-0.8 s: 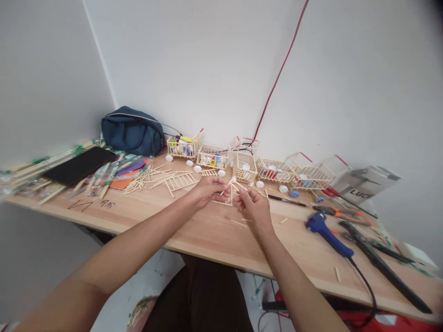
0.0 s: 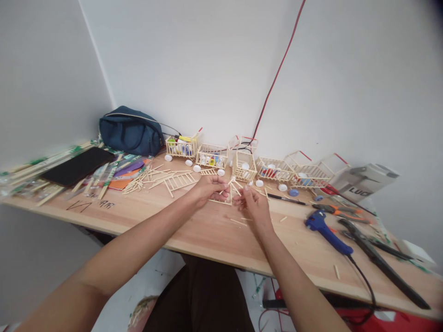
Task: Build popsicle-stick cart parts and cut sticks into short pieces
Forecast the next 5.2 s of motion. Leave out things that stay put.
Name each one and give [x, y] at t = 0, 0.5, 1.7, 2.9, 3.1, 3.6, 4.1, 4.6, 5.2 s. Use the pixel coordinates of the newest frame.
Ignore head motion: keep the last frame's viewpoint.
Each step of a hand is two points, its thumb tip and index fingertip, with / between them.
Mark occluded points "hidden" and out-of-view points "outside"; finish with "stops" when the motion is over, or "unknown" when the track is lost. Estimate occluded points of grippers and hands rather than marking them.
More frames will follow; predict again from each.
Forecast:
small partly built wooden stick frame: [235, 186] [234, 186] [233, 185] [239, 177] [238, 178] [240, 181] stops
left hand: [232, 187]/[226, 186] [234, 187]/[227, 186] [228, 185]/[228, 186] [236, 175]/[233, 175] [237, 176]/[233, 178] [237, 180]/[234, 181] stops
right hand: [245, 186]/[238, 195] [241, 189]/[237, 195] [237, 192]/[234, 197] [251, 175]/[240, 182] [244, 178]/[237, 184] [236, 184]/[235, 189] [238, 181]/[237, 191] stops

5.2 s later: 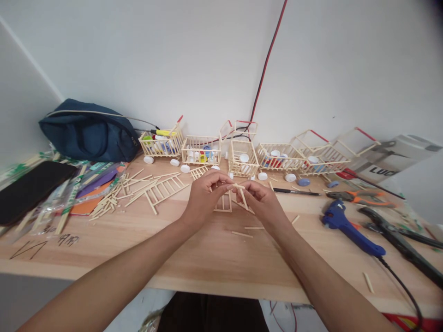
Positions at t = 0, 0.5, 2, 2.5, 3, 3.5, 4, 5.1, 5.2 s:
small partly built wooden stick frame: [239, 191] [238, 189] [240, 189] [240, 184] stops
right hand: [237, 189]/[236, 195] [240, 189]/[235, 192] [247, 185]/[238, 198] [242, 188]/[238, 187] [240, 189]/[238, 191] [240, 190]/[239, 199] [240, 189]/[240, 198] [236, 192]/[236, 197] [236, 192]/[236, 197]

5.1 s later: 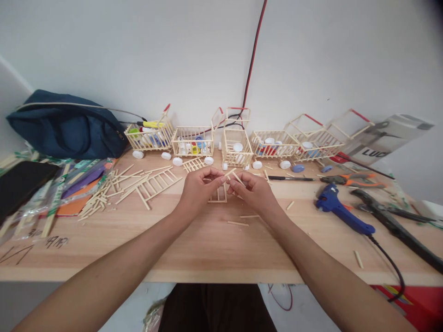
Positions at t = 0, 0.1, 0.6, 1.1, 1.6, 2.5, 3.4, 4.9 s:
left hand: [229, 179]/[224, 180] [229, 179]/[224, 180] [227, 179]/[224, 181] [218, 169]/[217, 175] [204, 159]/[201, 167] [224, 171]/[220, 171] [229, 182]/[226, 183] [226, 177]/[224, 173]

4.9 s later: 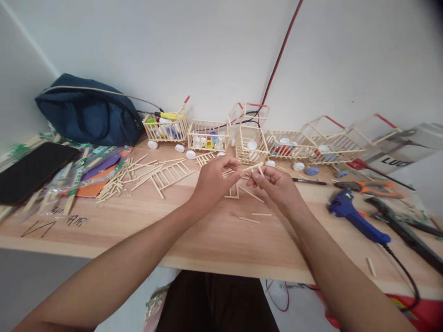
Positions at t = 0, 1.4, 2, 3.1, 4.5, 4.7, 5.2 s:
small partly built wooden stick frame: [253, 169] [254, 172] [252, 177] [246, 177] [244, 175] stops
left hand: [242, 172]/[240, 168] [243, 167]/[242, 173] [250, 177]/[246, 183] [242, 169]/[242, 172] [251, 177]/[248, 181] [254, 180]/[247, 178] [247, 175]/[241, 179]

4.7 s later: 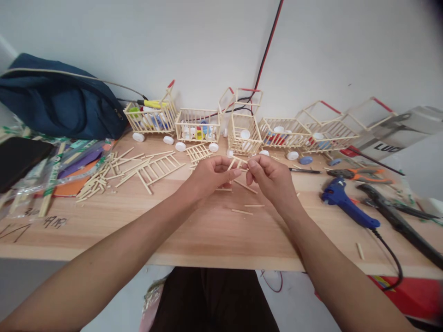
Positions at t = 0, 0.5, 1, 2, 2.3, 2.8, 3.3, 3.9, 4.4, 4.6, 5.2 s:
small partly built wooden stick frame: [237, 165] [239, 165] [237, 164] [239, 165] [239, 165] [238, 165] [236, 165] [236, 165] [233, 160] [231, 157] [228, 155]
left hand: [245, 171]/[239, 169] [238, 167]/[232, 171] [237, 166]/[233, 172] [236, 167]/[232, 171] [237, 167]/[233, 171] [238, 169]/[233, 172] [240, 176]/[235, 174] [241, 173]/[233, 178] [242, 170]/[230, 173] [238, 164]/[228, 171] [237, 162]/[226, 168]
right hand: [249, 161]/[246, 173] [250, 161]/[247, 173] [249, 162]/[247, 174] [248, 165]/[246, 175] [247, 165]/[246, 175] [246, 165]/[245, 174] [244, 165]/[246, 174] [266, 155]/[258, 157] [257, 154]/[256, 150] stops

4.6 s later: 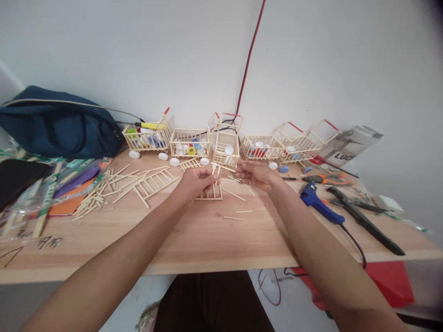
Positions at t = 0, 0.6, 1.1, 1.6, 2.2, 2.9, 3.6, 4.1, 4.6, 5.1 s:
right hand: [240, 167]/[238, 164] [241, 165]/[239, 162] [248, 161]/[241, 161] [246, 162]/[241, 161] [249, 159]/[247, 168] [239, 162]/[235, 171] [229, 172]/[226, 178] [228, 174]/[227, 181] stops

